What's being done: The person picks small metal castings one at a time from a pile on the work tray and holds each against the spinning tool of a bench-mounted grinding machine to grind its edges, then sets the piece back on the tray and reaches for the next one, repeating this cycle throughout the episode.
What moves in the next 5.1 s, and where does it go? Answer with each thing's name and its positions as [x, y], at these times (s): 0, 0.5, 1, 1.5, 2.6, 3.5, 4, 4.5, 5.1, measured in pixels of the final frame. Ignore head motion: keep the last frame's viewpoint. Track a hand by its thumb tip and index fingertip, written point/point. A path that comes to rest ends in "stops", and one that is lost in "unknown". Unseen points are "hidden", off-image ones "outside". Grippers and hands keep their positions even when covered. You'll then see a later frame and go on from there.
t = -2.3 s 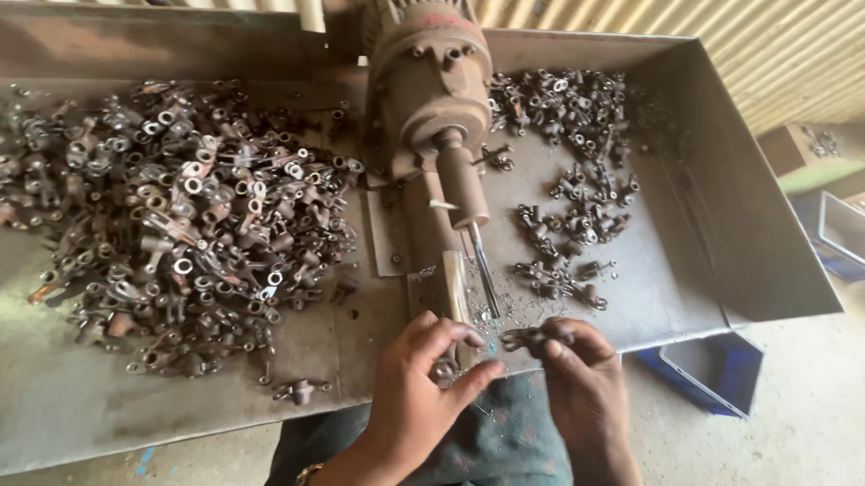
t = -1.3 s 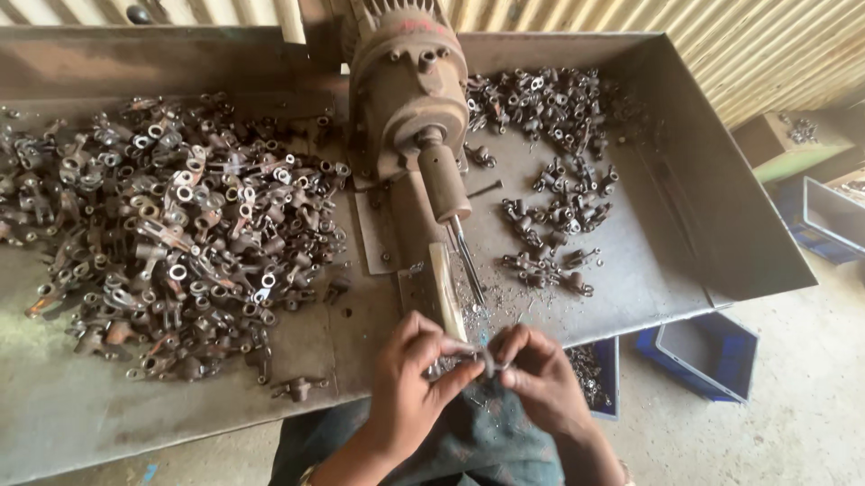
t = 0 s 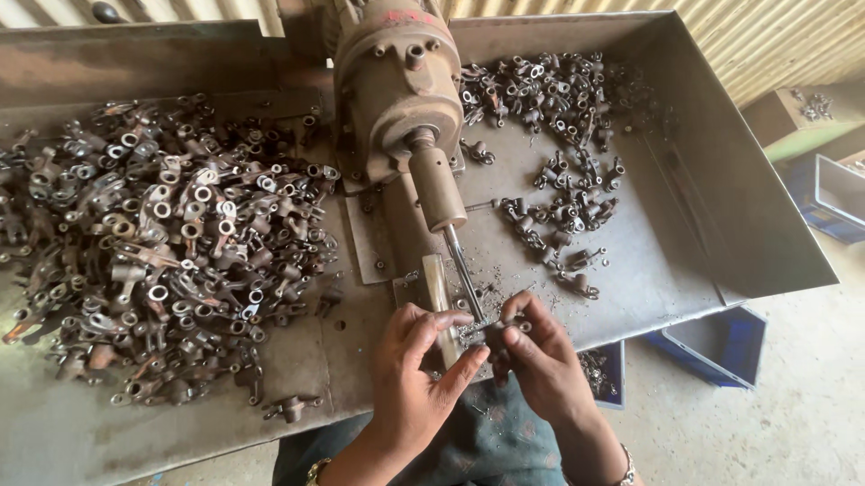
small metal rocker casting: [492, 332] [468, 281] [407, 367] [499, 340] [474, 282] hidden hidden hidden hidden
small metal rocker casting: [432, 359] [423, 305] [419, 331] [416, 360] [427, 298] hidden hidden hidden hidden
small metal rocker casting: [580, 286] [580, 286] [580, 286] [580, 286] [580, 286] [580, 286] [580, 286] [566, 249] [488, 325]
left hand: [480, 349]/[465, 322] [461, 291]/[451, 286] [379, 322]/[406, 333] [458, 340]/[446, 332] [469, 284]/[455, 281] [266, 228]/[243, 181] [127, 136]/[94, 129] unknown
right hand: [514, 331]/[508, 323] [492, 278]/[493, 283] [507, 318]/[503, 301] [499, 351]/[503, 324] [497, 279]/[499, 272] [541, 343]/[540, 322] [591, 299]/[596, 281] [547, 257]/[554, 229] [508, 337]/[512, 316]

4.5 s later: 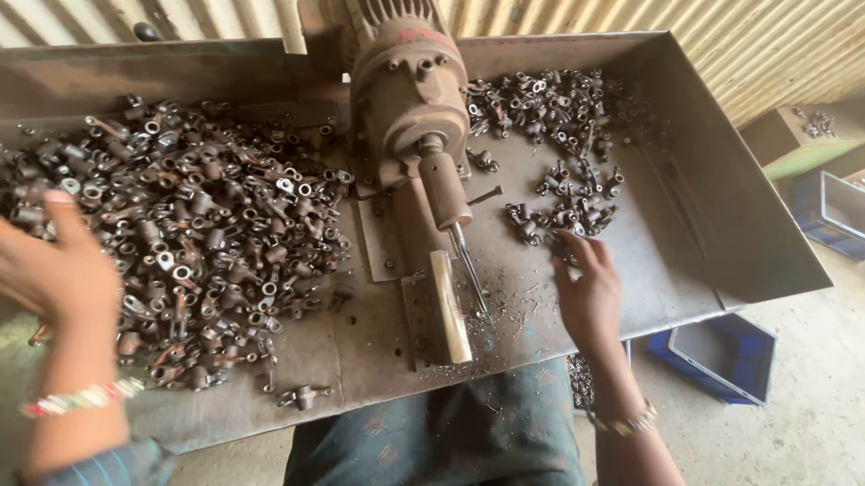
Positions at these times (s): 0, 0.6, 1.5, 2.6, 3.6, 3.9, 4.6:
small metal rocker casting: [568, 254] [491, 321] [479, 317] hidden hidden hidden hidden
small metal rocker casting: hidden [578, 286] [578, 286] [505, 352] [477, 320] [467, 281] [382, 345]
right hand: [549, 263]/[557, 236] [511, 338]/[516, 317] [508, 308]/[504, 312] [515, 366]/[507, 337] [494, 308]/[499, 316] [486, 275]/[488, 282] [585, 279]/[592, 257]

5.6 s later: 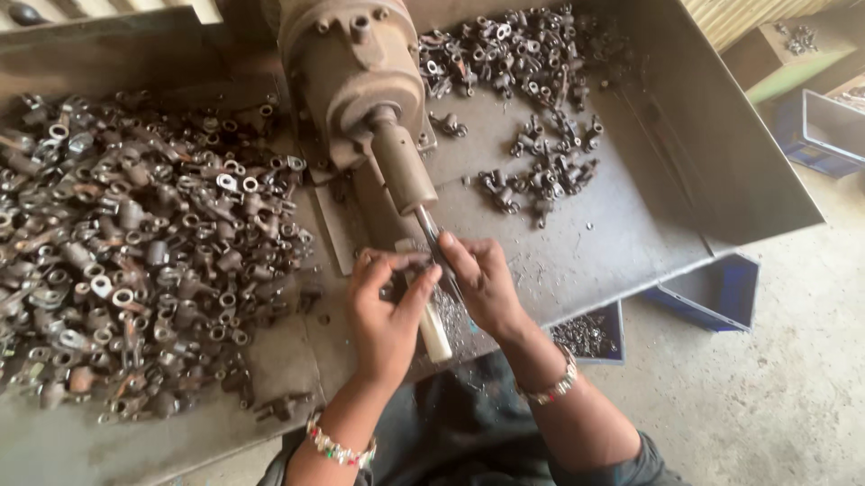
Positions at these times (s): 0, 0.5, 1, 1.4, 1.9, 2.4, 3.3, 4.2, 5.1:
small metal rocker casting: [438, 259] [448, 373] [358, 336] [363, 332] [389, 311] [386, 306] hidden hidden hidden
small metal rocker casting: [541, 212] [541, 212] [541, 212] [528, 223] [502, 308] [464, 306] hidden hidden hidden
small metal rocker casting: hidden hidden hidden [493, 204] [493, 204] [493, 204] [493, 204] [460, 311] [456, 304]
left hand: [435, 272]/[422, 265] [414, 336]/[415, 335] [377, 314]/[369, 305] [404, 324]/[393, 313] [468, 343]/[441, 304] [449, 324]/[435, 305] [290, 270]/[244, 248] [457, 323]/[438, 307] [455, 309]/[438, 301]
right hand: [448, 242]/[439, 281] [512, 259]/[496, 276] [544, 243]/[553, 227] [519, 238]/[525, 214] [514, 329]/[508, 314] [480, 318]/[479, 306] [515, 302]/[516, 264] [474, 292]/[472, 306] [472, 277]/[481, 290]

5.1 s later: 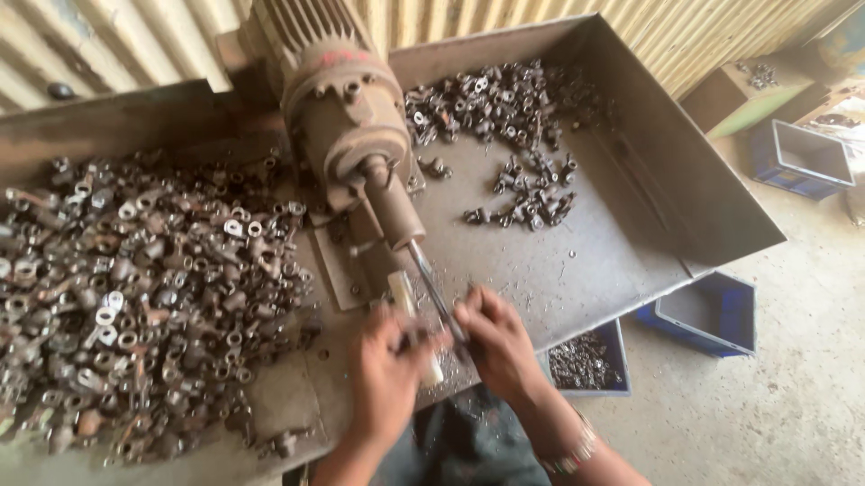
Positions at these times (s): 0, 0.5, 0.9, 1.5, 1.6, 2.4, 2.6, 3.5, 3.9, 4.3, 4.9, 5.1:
small metal rocker casting: [449, 335] [373, 376] hidden hidden hidden hidden hidden hidden hidden hidden hidden hidden
small metal rocker casting: [476, 216] [477, 224] [470, 335] [442, 320] [441, 319] hidden hidden hidden hidden hidden hidden hidden
small metal rocker casting: hidden hidden hidden hidden hidden [502, 217] [498, 214] [413, 350] [413, 356] [398, 301] [339, 355] [321, 372]
left hand: [448, 340]/[432, 333] [362, 345]/[384, 339] [456, 357]/[433, 331] [423, 336]/[415, 327] [423, 330]/[414, 322] [314, 302]/[335, 311] [355, 288]/[368, 296] [369, 302]/[372, 303] [375, 310]/[373, 307] [378, 311]/[371, 300] [351, 360]/[364, 351] [302, 345]/[307, 327]
right hand: [464, 309]/[473, 321] [473, 231]/[472, 211] [475, 358]/[469, 328] [456, 326]/[454, 316] [448, 314]/[447, 303] [516, 216]/[498, 193] [490, 232]/[491, 207] [440, 356]/[437, 342] [440, 351]/[440, 349] [417, 292]/[418, 292] [484, 341]/[477, 330] [533, 232]/[531, 213]

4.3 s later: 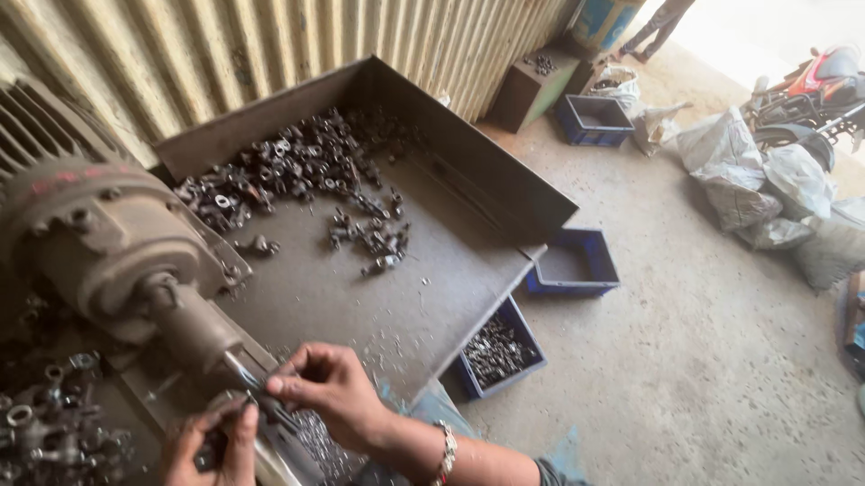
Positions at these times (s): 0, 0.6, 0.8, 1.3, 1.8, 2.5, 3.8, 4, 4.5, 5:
small metal rocker casting: [265, 396] [219, 485] outside outside hidden hidden hidden hidden hidden hidden
small metal rocker casting: [381, 265] [381, 265] [378, 260] [342, 431] [304, 432] [271, 388] hidden hidden hidden hidden
bunch of small metal castings: hidden hidden hidden hidden hidden hidden [381, 303] [372, 345] [353, 480] [349, 408]
left hand: [249, 415]/[237, 406] [235, 485]/[247, 467] outside/[168, 472] [296, 459]/[275, 456] [306, 447]/[273, 433] [275, 401]/[257, 390] [292, 469]/[260, 443] [341, 459]/[315, 431] [348, 452]/[323, 444] [332, 426]/[306, 419]
right hand: [276, 381]/[280, 379] [368, 397]/[358, 389] [385, 267]/[376, 250] [358, 391]/[361, 400] [331, 403]/[335, 406] [304, 367]/[307, 368] [385, 292]/[374, 287] [388, 324]/[365, 333] [367, 474]/[343, 457] [362, 389]/[359, 377]

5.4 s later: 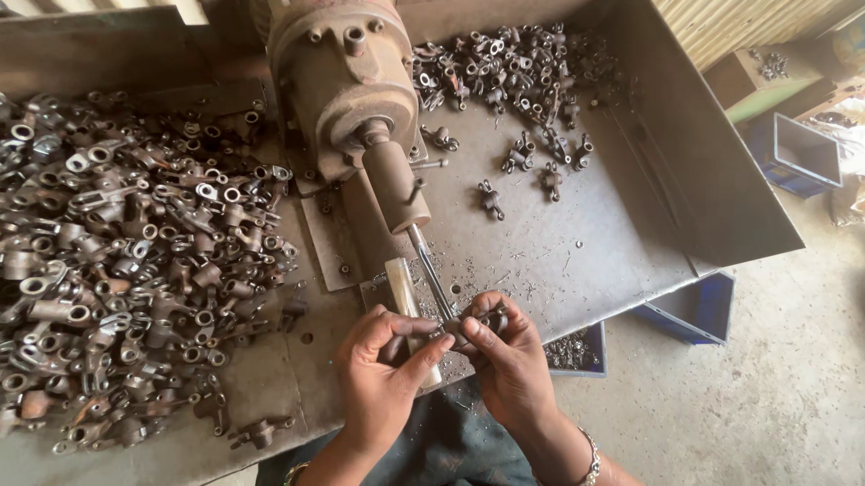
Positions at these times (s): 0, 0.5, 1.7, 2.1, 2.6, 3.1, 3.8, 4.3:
bunch of small metal castings: [459, 331] [439, 285] [441, 323] [425, 282] [336, 346] [368, 361] [366, 305] hidden
small metal rocker casting: [489, 200] [489, 200] [489, 200] [489, 200] [488, 203] [454, 338] [427, 284] hidden
left hand: [445, 339]/[429, 332] [431, 285]/[420, 279] [435, 327]/[424, 316] [419, 294]/[407, 280] [303, 326]/[329, 321] [425, 363]/[403, 327] [410, 286]/[398, 279] [246, 271]/[164, 271]
right hand: [474, 323]/[478, 312] [458, 277]/[458, 266] [466, 318]/[462, 311] [447, 277]/[446, 275] [471, 216]/[488, 184] [444, 366]/[441, 330] [435, 288]/[433, 280] [523, 355]/[517, 322]

